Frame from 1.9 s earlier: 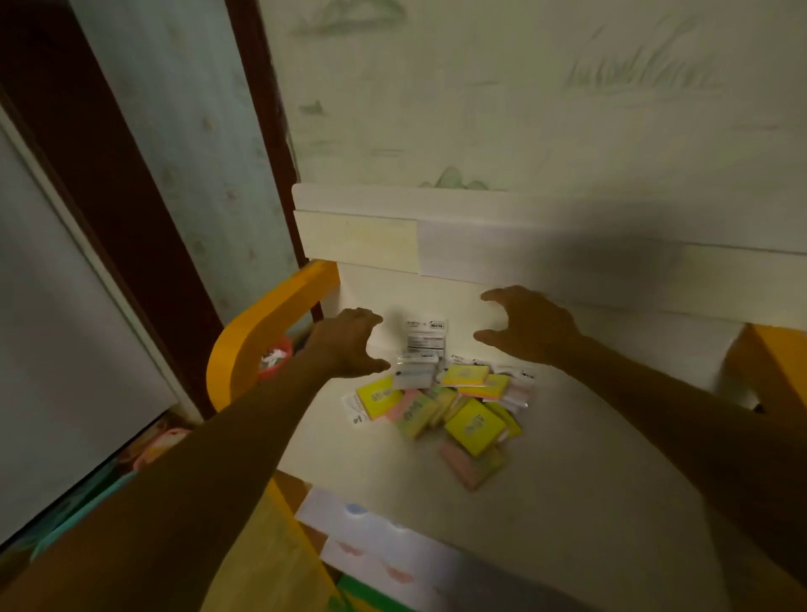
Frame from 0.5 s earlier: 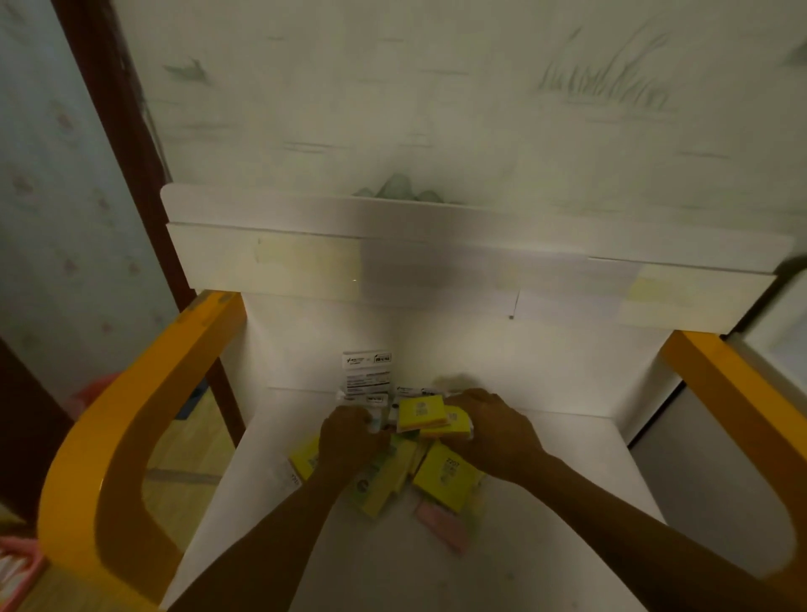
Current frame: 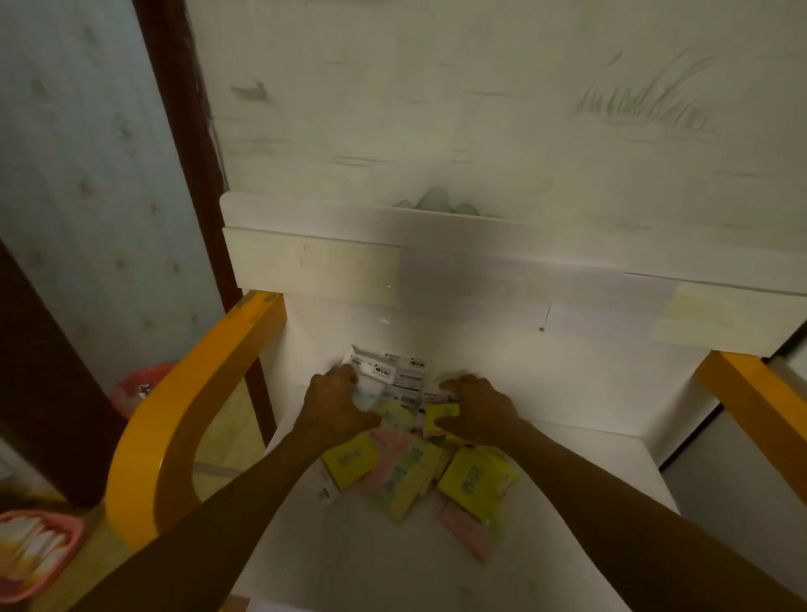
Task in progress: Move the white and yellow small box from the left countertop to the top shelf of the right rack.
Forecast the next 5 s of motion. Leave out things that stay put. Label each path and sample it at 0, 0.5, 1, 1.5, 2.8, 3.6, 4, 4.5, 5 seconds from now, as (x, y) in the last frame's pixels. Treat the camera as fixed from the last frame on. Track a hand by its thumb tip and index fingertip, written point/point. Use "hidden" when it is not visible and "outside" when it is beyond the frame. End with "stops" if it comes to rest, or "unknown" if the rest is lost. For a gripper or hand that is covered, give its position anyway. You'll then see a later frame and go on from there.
white packet with blue label: (368, 382) (322, 414) (320, 415) (363, 377) outside outside outside outside outside
small yellow box: (441, 418) (435, 420) (433, 412) (467, 387) outside outside outside outside outside
left hand: (383, 417)/(358, 381) (332, 454)/(308, 409) (330, 445)/(309, 393) (372, 414)/(355, 360) outside outside outside outside outside
right hand: (435, 419)/(441, 378) (426, 438)/(432, 401) (431, 422)/(433, 393) (456, 397)/(461, 357) outside outside outside outside outside

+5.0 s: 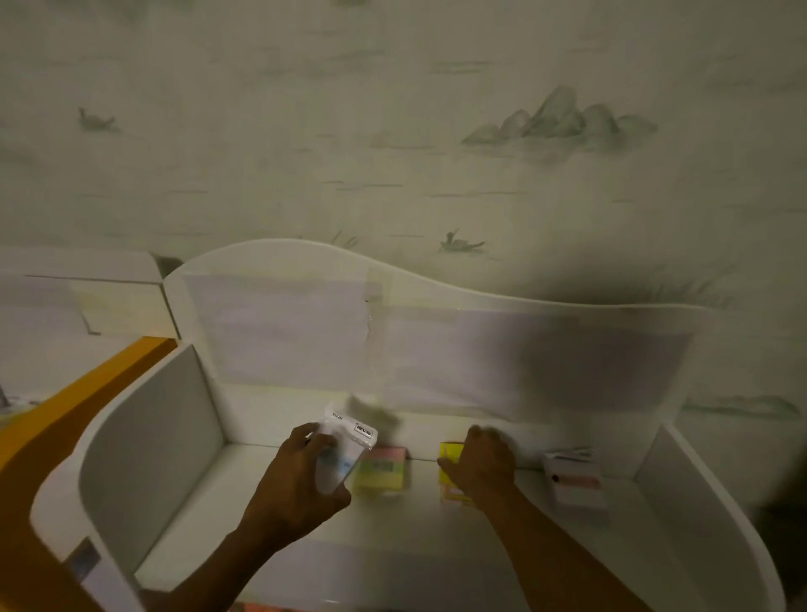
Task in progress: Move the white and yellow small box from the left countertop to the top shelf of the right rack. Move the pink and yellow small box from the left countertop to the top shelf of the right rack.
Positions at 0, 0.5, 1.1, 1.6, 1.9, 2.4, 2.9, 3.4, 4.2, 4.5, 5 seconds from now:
white packet with blue label: (342, 450) (332, 455) (398, 420) (549, 429) (583, 470) (586, 468) (584, 473) (584, 473) hidden hidden hidden
small yellow box: (453, 456) (450, 457) (469, 462) (469, 462) (469, 462) (469, 462) (469, 462) (469, 462) hidden hidden hidden
left hand: (351, 491)/(341, 439) (342, 495)/(332, 444) (411, 462)/(391, 413) (567, 472)/(539, 421) (615, 510)/(575, 471) (620, 492)/(575, 457) (620, 485)/(572, 449) (460, 411)/(442, 353) outside outside outside
right hand: (440, 454)/(473, 434) (432, 449)/(468, 436) (480, 421)/(501, 410) (634, 451)/(635, 411) (667, 479)/(665, 439) (663, 486)/(657, 446) (652, 456)/(645, 414) (514, 395)/(506, 343) outside/(31, 357) outside outside

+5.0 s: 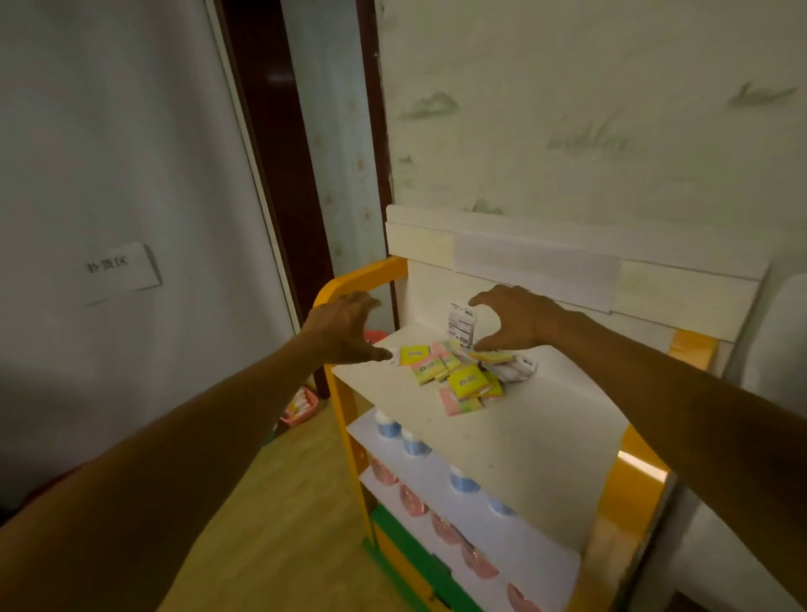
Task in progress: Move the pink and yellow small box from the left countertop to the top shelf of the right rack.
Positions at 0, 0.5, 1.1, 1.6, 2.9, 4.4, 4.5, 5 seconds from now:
small pink and yellow striped box: (429, 370) (429, 370) (429, 370) (429, 370) (434, 333) (532, 296) (563, 307) outside
small yellow box: (468, 380) (468, 380) (468, 380) (468, 380) (461, 377) (622, 343) (666, 358) outside
left hand: (395, 351)/(381, 296) (413, 335)/(401, 298) (417, 343)/(419, 312) (430, 374)/(424, 356) (431, 349)/(431, 326) (528, 318)/(535, 284) (561, 331)/(562, 290) outside
right hand: (472, 347)/(469, 298) (447, 338)/(452, 304) (436, 336)/(452, 309) (452, 353)/(472, 330) (438, 379)/(467, 360) (585, 354)/(628, 313) (624, 371)/(675, 327) outside

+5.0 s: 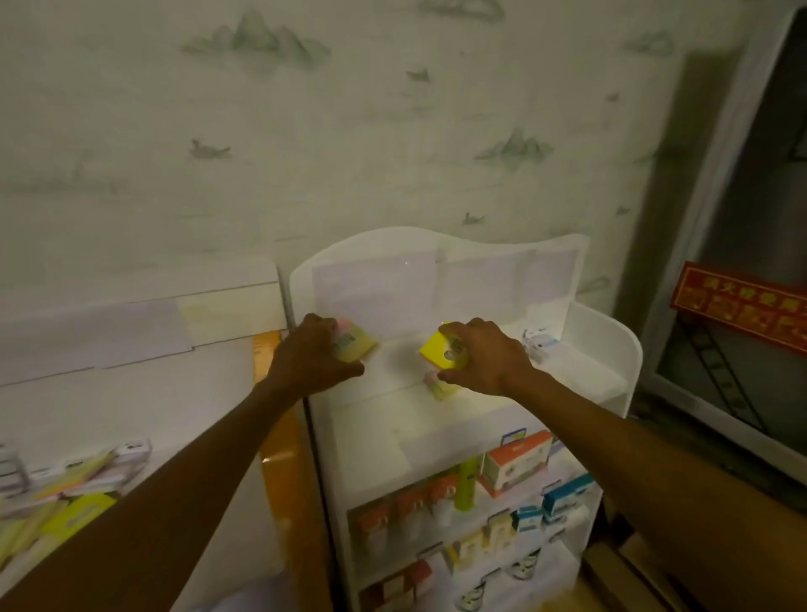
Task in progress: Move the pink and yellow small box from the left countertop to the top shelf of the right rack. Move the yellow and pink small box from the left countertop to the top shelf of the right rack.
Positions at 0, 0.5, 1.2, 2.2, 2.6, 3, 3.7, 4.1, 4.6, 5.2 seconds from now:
small pink and yellow striped box: (352, 341) (447, 338) (462, 363) (451, 374) (449, 374) (448, 376) (448, 377) (442, 383) stops
small yellow box: (441, 351) (538, 329) (538, 326) (519, 335) (499, 345) (495, 350) (500, 345) (515, 337) (515, 337) hidden
left hand: (364, 366)/(337, 327) (460, 356)/(439, 333) (471, 377)/(453, 356) (453, 384)/(451, 372) (453, 383)/(451, 372) (450, 383)/(451, 373) (457, 383)/(452, 371) (481, 349)/(458, 332) (440, 320)/(405, 294) (265, 393)/(199, 347)
right hand: (437, 372)/(441, 324) (535, 345)/(535, 312) (537, 340)/(530, 316) (519, 347)/(510, 322) (509, 363)/(486, 341) (505, 365)/(483, 347) (508, 359)/(487, 346) (507, 332)/(486, 320) (466, 308)/(439, 283) (326, 358)/(291, 316)

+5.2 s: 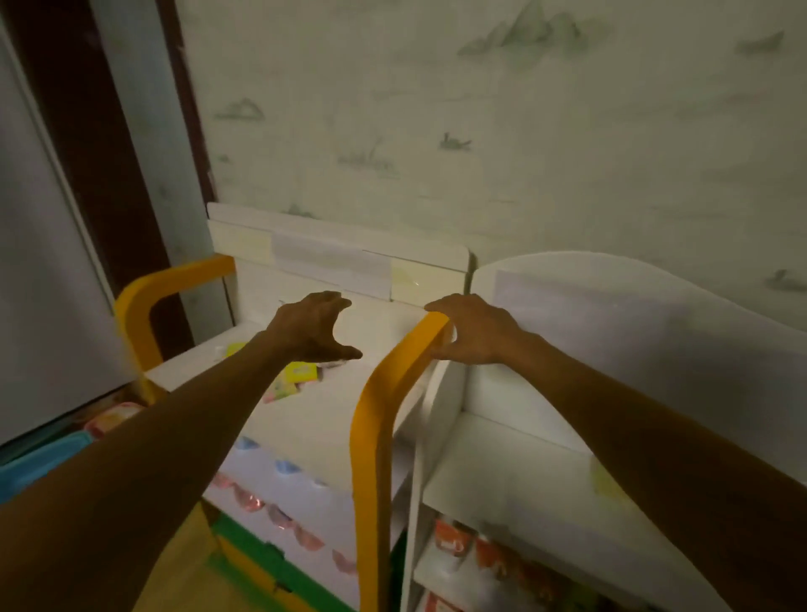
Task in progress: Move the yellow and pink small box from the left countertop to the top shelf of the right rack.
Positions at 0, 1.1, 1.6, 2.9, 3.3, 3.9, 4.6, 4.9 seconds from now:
small yellow box: (235, 350) (235, 350) (235, 350) (242, 347) (244, 348) (241, 322) (292, 278) (338, 294)
small pink, green and yellow box: hidden (265, 358) (265, 358) (258, 358) (263, 359) (273, 327) (338, 294) (391, 316)
left hand: (364, 351)/(350, 294) (215, 319)/(204, 295) (229, 331)/(235, 306) (241, 356)/(243, 349) (242, 356)/(243, 348) (238, 331)/(245, 322) (285, 295)/(305, 269) (332, 314)/(353, 283)
right hand: (424, 352)/(424, 302) (270, 300)/(273, 270) (273, 304)/(285, 280) (240, 363)/(259, 338) (248, 363)/(263, 346) (257, 329)/(271, 310) (312, 299)/(334, 271) (355, 324)/(385, 290)

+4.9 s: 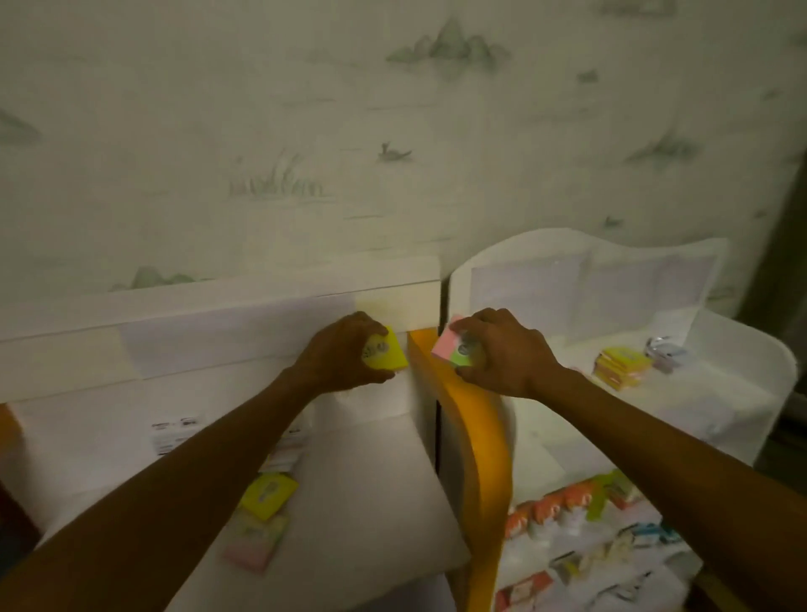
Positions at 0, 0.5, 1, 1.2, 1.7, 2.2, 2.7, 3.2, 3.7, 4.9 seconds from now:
small yellow box: (383, 351) (586, 338) (640, 328) (636, 327) (645, 337) (647, 346) (650, 342) (650, 347) stops
small pink, green and yellow box: (456, 344) (660, 340) (710, 331) (696, 320) (679, 316) (682, 316) (676, 315) (613, 347) (573, 373) (658, 350)
left hand: (393, 377)/(384, 331) (588, 361)/(567, 320) (654, 347)/(619, 319) (645, 342)/(617, 319) (651, 350)/(625, 325) (655, 362)/(631, 341) (658, 354)/(627, 334) (601, 356)/(568, 333) (558, 398)/(522, 377) (573, 347)/(520, 323)
right hand: (450, 368)/(451, 318) (677, 358)/(666, 312) (727, 340)/(713, 307) (713, 328)/(700, 298) (694, 322)/(678, 298) (696, 321)/(678, 301) (690, 320)/(670, 300) (627, 356)/(610, 343) (574, 381)/(575, 359) (604, 331)/(573, 301)

